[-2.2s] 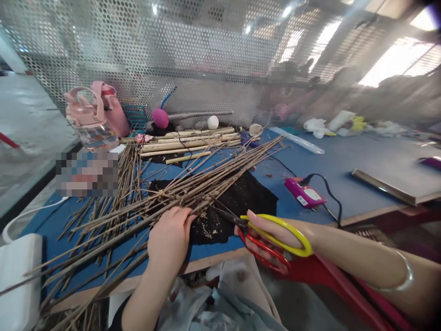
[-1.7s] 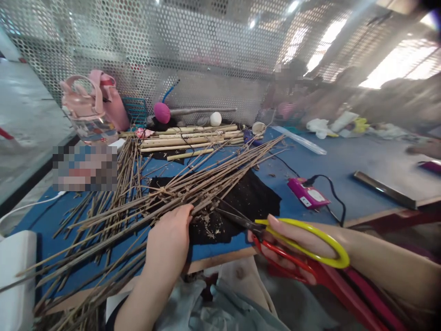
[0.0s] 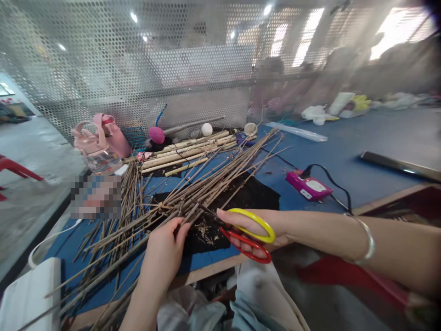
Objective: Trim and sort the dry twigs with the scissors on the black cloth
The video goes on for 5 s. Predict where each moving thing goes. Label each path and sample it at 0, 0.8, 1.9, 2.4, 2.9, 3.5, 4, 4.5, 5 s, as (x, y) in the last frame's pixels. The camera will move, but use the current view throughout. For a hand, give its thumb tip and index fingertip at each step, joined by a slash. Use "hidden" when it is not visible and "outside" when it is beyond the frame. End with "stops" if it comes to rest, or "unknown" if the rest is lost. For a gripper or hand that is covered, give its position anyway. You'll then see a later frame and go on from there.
scissors with red and yellow handles: (248, 233) (236, 230) (231, 229) (270, 273) (269, 259) (267, 261) (259, 242) (231, 227) (228, 225)
bundle of long dry twigs: (178, 211) (178, 214) (172, 220) (175, 212) (183, 211) (181, 209) (177, 207) (172, 207) (177, 207)
left hand: (187, 223)/(189, 226) (189, 228)/(190, 238) (183, 231)/(185, 236) (183, 230)/(181, 218) (178, 244)/(178, 233) (192, 227)/(189, 226) (176, 219)/(179, 215) (173, 215)/(177, 219) (184, 219)/(187, 222)

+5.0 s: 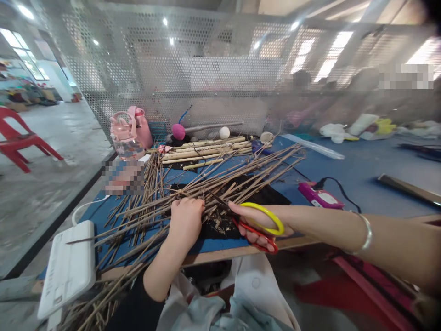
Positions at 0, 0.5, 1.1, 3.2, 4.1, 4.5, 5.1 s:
scissors with red and yellow handles: (243, 217) (240, 216) (236, 216) hidden (239, 216) (256, 229) (260, 219)
left hand: (202, 207)/(203, 211) (199, 207)/(202, 211) (197, 209)/(199, 209) (204, 206)/(207, 205) (203, 207)/(207, 208) (202, 204)/(202, 206) (194, 194)/(191, 190)

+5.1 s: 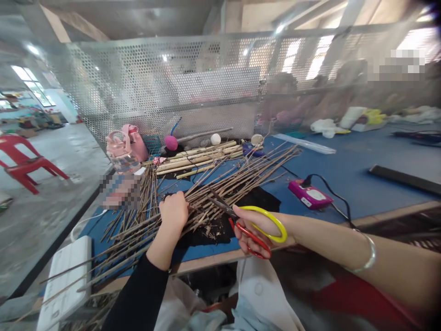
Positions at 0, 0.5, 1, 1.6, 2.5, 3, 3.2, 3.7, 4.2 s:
scissors with red and yellow handles: (245, 222) (227, 217) (232, 219) (231, 222) (233, 223) (223, 219) (225, 220) (221, 220) (238, 220)
bundle of long dry twigs: (187, 204) (186, 206) (187, 210) (188, 211) (189, 213) (189, 215) stops
left hand: (186, 203)/(183, 199) (188, 200)/(187, 201) (188, 201)/(187, 207) (191, 211)/(191, 205) (192, 209)/(193, 210) (192, 211)/(194, 215) (193, 213)/(195, 217) (193, 213)/(195, 218) (194, 210)/(189, 209)
right hand: (233, 205)/(238, 238) (216, 204)/(226, 233) (221, 206)/(231, 236) (219, 208)/(230, 236) (218, 210)/(231, 237) (209, 211)/(225, 230) (210, 211)/(226, 229) (205, 210)/(222, 227) (226, 204)/(238, 231)

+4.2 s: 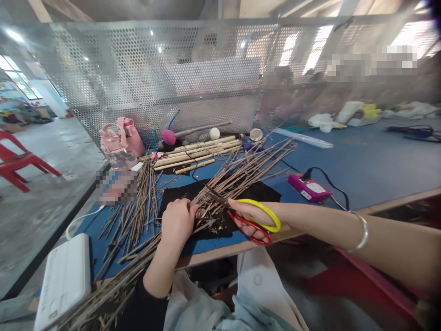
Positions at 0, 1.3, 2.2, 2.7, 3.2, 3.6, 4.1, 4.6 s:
scissors with red and yellow handles: (241, 213) (222, 213) (242, 219) (230, 215) (225, 219) (229, 212) (242, 220) (235, 224)
left hand: (195, 205)/(190, 204) (192, 205)/(189, 213) (194, 207)/(192, 203) (196, 210)/(197, 215) (195, 209)/(194, 215) (193, 211)/(188, 217) (189, 207)/(186, 215) (193, 211)/(190, 216)
right hand: (228, 198)/(241, 224) (204, 204)/(221, 219) (228, 206)/(247, 232) (214, 201)/(230, 228) (209, 208)/(225, 226) (216, 199)/(229, 222) (227, 207)/(243, 236) (219, 208)/(234, 237)

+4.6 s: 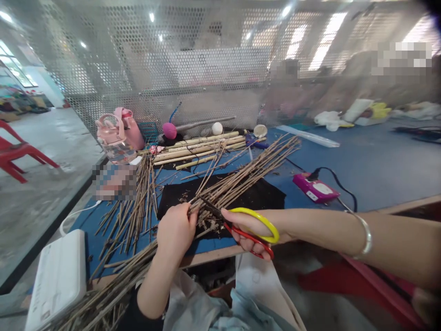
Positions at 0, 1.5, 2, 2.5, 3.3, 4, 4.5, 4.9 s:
scissors with red and yellow handles: (238, 224) hidden hidden (237, 222) (262, 227) (267, 213) (252, 222) (257, 215)
bundle of long dry twigs: (189, 215) (187, 218) (185, 217) (186, 216) (186, 218) (162, 232) (153, 221) (157, 211)
left hand: (194, 209)/(191, 214) (192, 212)/(186, 215) (191, 213)/(187, 216) (190, 215)/(187, 218) (200, 236)/(186, 198) (173, 232)/(169, 228) (168, 222)/(162, 211) (191, 193)/(183, 194)

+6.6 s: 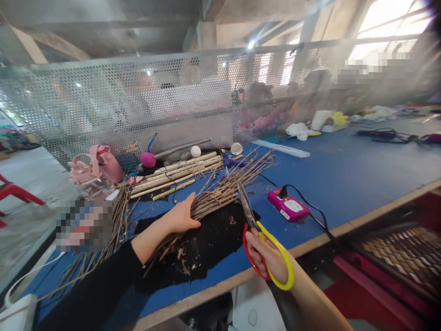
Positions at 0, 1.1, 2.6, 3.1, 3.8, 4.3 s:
scissors with red and yellow handles: (258, 236) (279, 233) (265, 218) (258, 215) stops
bundle of long dry twigs: (200, 208) (186, 214) (181, 206) (173, 209) stops
left hand: (199, 224)/(195, 192) (172, 237)/(172, 217) (165, 219)/(168, 212) (168, 222)/(168, 220) (167, 224)/(165, 225) (167, 224)/(165, 225)
right hand: (245, 230)/(257, 256) (278, 235)/(293, 242) (270, 227)/(266, 221) (176, 212)/(177, 211) (181, 194)/(179, 197) (173, 197)/(175, 198)

